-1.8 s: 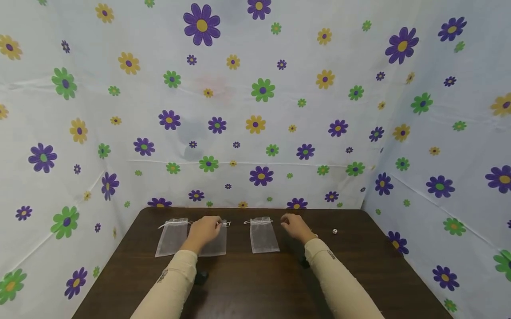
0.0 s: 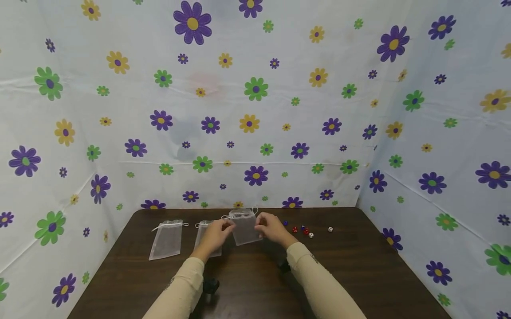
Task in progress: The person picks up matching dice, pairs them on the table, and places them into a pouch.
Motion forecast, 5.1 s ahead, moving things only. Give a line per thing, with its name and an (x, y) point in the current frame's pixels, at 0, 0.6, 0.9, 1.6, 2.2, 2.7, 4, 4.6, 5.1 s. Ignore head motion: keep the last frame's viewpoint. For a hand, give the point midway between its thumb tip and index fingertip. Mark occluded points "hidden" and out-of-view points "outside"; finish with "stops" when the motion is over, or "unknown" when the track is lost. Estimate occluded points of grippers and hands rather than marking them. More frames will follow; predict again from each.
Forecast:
sheer white drawstring pouch: (246, 227) (250, 238) (247, 240) (246, 241) stops
white die: (311, 235) (311, 235) (311, 235) (311, 235) (311, 235) (311, 235) hidden (311, 234) (300, 235)
left hand: (233, 229) (236, 241) (236, 251) (235, 239) (240, 245) (238, 246) stops
right hand: (255, 228) (259, 240) (257, 249) (256, 251) (254, 253) (254, 254) (299, 226) (312, 236) (300, 236)

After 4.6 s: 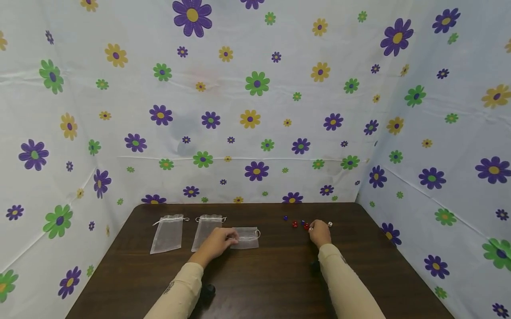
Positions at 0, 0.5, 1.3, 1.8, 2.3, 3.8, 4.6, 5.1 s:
white die: (311, 229) (300, 230) (283, 233) stops
white die: (330, 224) (330, 224) (330, 224) (330, 224) (330, 223) (307, 218) (288, 232) (287, 233)
right hand: (312, 231) (300, 231) (282, 237) (294, 227) (331, 223) (307, 219) (287, 237) (286, 236)

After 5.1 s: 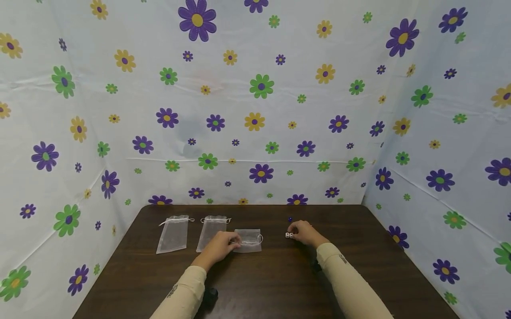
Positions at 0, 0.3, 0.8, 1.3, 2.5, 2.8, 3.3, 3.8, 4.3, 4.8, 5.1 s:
white die: (287, 235) (287, 235) (286, 234) (284, 232) (252, 227) (249, 250) stops
right hand: (291, 238) (290, 238) (285, 237) (282, 235) (249, 228) (249, 229) (261, 224) (278, 226) (289, 237) stops

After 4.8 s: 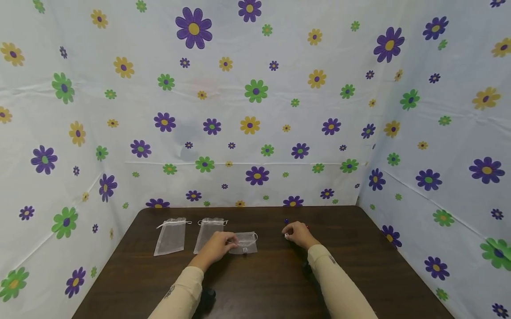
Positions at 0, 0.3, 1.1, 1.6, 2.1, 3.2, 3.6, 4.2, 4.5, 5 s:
sheer white drawstring pouch: (244, 243) (245, 244) (241, 244) (240, 241) (239, 241) (236, 238) stops
white die: (245, 250) (246, 251) (242, 251) (241, 249) (240, 247) (238, 243) stops
white die: (287, 235) (287, 235) (287, 235) (287, 235) (287, 236) (286, 236) (286, 236) (286, 232) (285, 230) (280, 224)
left hand: (237, 248) (237, 249) (233, 250) (232, 247) (232, 246) (229, 242) stops
right hand: (285, 238) (284, 238) (285, 238) (285, 238) (285, 239) (285, 239) (285, 238) (285, 234) (284, 231) (278, 224)

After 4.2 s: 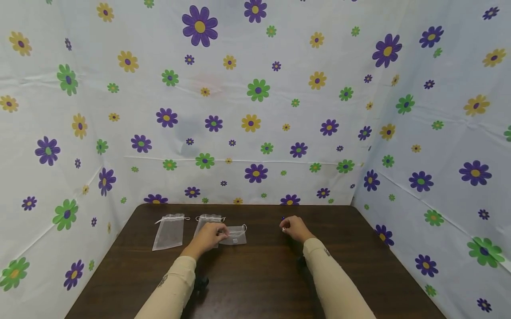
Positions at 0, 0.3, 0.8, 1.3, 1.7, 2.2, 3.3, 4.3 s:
white die: (283, 229) (283, 227) (278, 221) (272, 220) (267, 218) (258, 218) (242, 218) (241, 221)
right hand: (282, 232) (281, 228) (276, 222) (270, 221) (263, 219) (254, 218) (239, 219) (238, 223)

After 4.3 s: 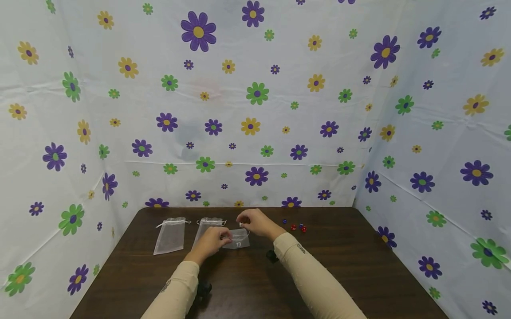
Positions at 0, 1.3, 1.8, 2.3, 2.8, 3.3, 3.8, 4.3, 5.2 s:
white die: (241, 224) (242, 244) (242, 243) (243, 242) (243, 240) (243, 244) stops
left hand: (230, 243) (229, 243) (228, 238) (228, 233) (229, 229) (229, 226) (231, 227) (230, 225) (223, 226)
right hand: (238, 226) (244, 240) (245, 234) (245, 230) (247, 226) stops

